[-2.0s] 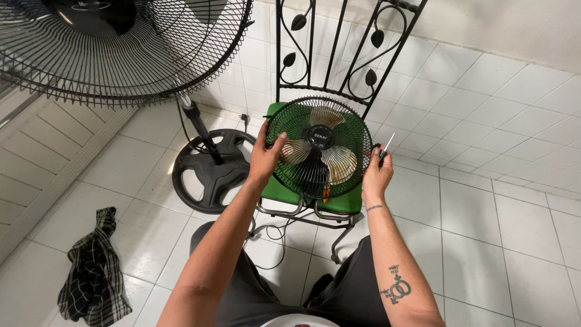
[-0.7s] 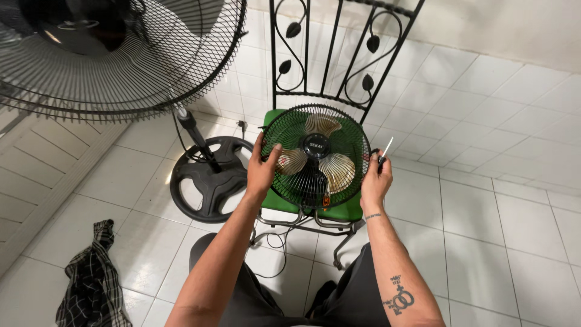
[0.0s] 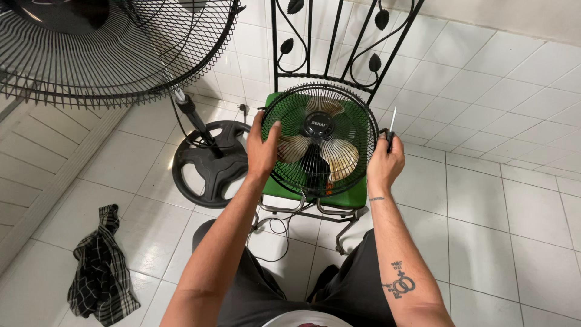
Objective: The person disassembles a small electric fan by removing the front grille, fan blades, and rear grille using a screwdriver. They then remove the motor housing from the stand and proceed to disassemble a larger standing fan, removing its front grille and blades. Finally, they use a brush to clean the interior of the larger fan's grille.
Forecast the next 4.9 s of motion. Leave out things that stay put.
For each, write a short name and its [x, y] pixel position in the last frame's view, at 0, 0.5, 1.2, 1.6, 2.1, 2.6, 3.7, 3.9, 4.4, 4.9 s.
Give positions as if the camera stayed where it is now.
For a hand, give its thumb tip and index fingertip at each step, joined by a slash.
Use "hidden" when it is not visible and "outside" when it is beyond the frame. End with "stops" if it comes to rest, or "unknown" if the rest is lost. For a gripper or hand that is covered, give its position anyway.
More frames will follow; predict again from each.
small black wire front fan grille: [319, 134] [349, 116] [478, 151] [438, 184] [409, 208] [399, 209] stops
stained three-blade fan propeller: [318, 143] [318, 143] [318, 143] [318, 143] [318, 143] [318, 143] [315, 140] [312, 131] [317, 125] [314, 125]
black-handled screwdriver: [390, 131] [420, 123] [559, 182] [498, 182] [457, 219] [460, 229] [393, 141] [352, 149] [330, 142] [330, 145]
left hand: [278, 123]/[261, 111] [304, 110]/[283, 89] [416, 176]/[414, 145] [409, 196]/[415, 177] [399, 185]/[406, 171] [399, 184]/[405, 172] [317, 160]/[313, 130] [299, 164]/[290, 129] [316, 167]/[300, 136] [320, 168]/[302, 138]
right hand: [384, 137]/[382, 138] [424, 124]/[424, 119] [575, 181]/[545, 187] [493, 179]/[479, 193] [453, 212]/[442, 220] [452, 223]/[448, 225] [390, 146]/[388, 135] [353, 159]/[360, 145] [337, 153]/[343, 146] [334, 153]/[340, 146]

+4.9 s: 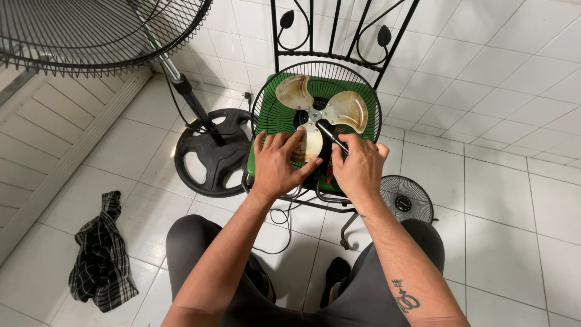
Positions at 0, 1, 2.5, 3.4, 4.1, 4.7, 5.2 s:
black-handled screwdriver: [331, 137] [332, 135] [328, 129] [329, 128] [326, 126] [328, 126] [332, 129]
left hand: [320, 162]/[302, 129] [321, 162]/[302, 129] [321, 163]/[302, 130] [322, 162]/[304, 130] [321, 162]/[303, 130] [321, 163]/[306, 131] [317, 133]/[314, 114]
right hand: [335, 146]/[342, 139] [336, 144]/[342, 139] [330, 140]/[340, 140] [331, 138]/[340, 134] [330, 134]/[339, 138] [339, 131]/[337, 117] [338, 140]/[343, 123]

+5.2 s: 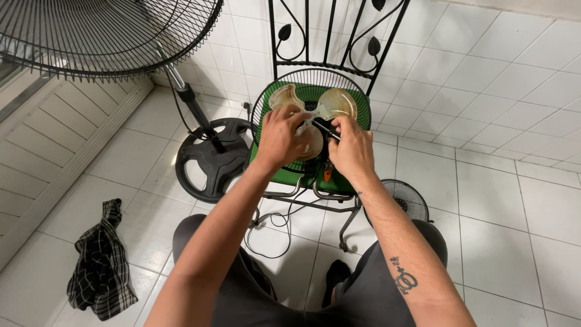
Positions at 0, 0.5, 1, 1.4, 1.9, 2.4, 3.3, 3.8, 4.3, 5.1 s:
black-handled screwdriver: [325, 130] [336, 134] [336, 134] [332, 134] [325, 129] [324, 128] [321, 127] [321, 127] [321, 128] [328, 129]
left hand: [311, 133]/[308, 116] [323, 132]/[328, 131] [322, 130]/[325, 128] [297, 108]/[303, 104] [297, 121]/[302, 114] [297, 123]/[303, 117] [299, 125]/[303, 118] [299, 125]/[304, 118] [298, 126]/[302, 115] [298, 128]/[312, 105]
right hand: [331, 141]/[335, 124] [332, 139]/[339, 124] [344, 141]/[355, 141] [339, 145]/[351, 138] [335, 137]/[340, 130] [335, 133]/[339, 125] [330, 137]/[335, 127] [331, 135]/[334, 120] [330, 137]/[333, 121] [334, 139]/[333, 125]

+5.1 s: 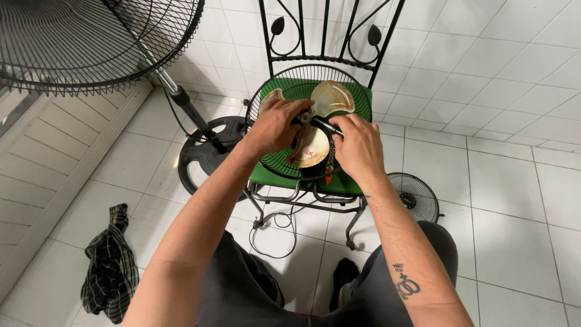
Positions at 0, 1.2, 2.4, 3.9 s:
stained three-blade fan propeller: [306, 117] [260, 76] [339, 94] [417, 127]
black-handled screwdriver: [328, 126] [340, 111] [381, 92] [460, 111]
left hand: [296, 126]/[310, 102] [257, 86]/[256, 66] [339, 116]/[332, 74] [419, 145]/[420, 96]
right hand: [334, 136]/[333, 123] [336, 121]/[342, 110] [365, 93]/[372, 92] [427, 128]/[466, 115]

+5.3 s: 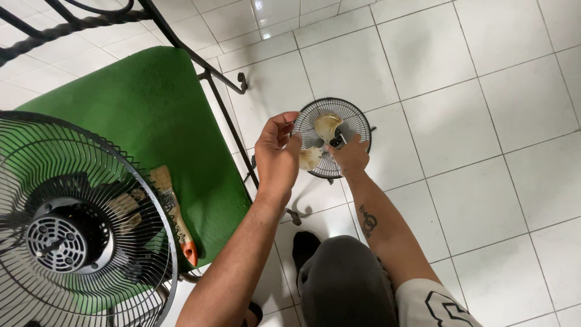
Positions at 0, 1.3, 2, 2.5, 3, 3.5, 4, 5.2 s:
stained three-blade fan propeller: [325, 145] [247, 283] stops
black-handled screwdriver: [341, 139] [74, 220] outside outside outside outside outside outside
left hand: [298, 136]/[297, 118] outside [76, 290]/[64, 275] [80, 286]/[74, 276] [75, 288]/[70, 276] [68, 295]/[56, 269] [73, 276]/[65, 263] [85, 269]/[80, 252]
right hand: [325, 148]/[358, 140] [95, 237]/[77, 205] outside [16, 322]/outside outside outside outside outside

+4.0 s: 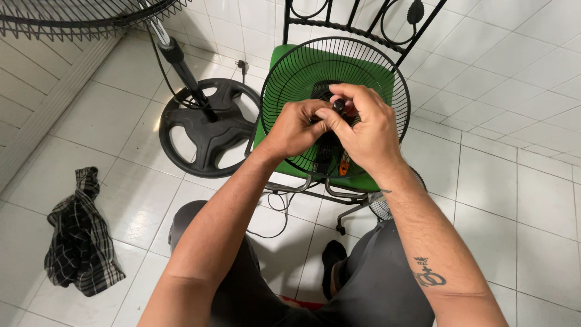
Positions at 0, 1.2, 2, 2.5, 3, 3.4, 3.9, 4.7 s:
right hand: [323, 111]/[331, 91] [325, 116]/[324, 104] [333, 110]/[335, 96] [333, 111]/[335, 98] [335, 108]/[337, 100] [335, 108]/[339, 97] [338, 103]/[338, 90] [344, 104]/[345, 84]

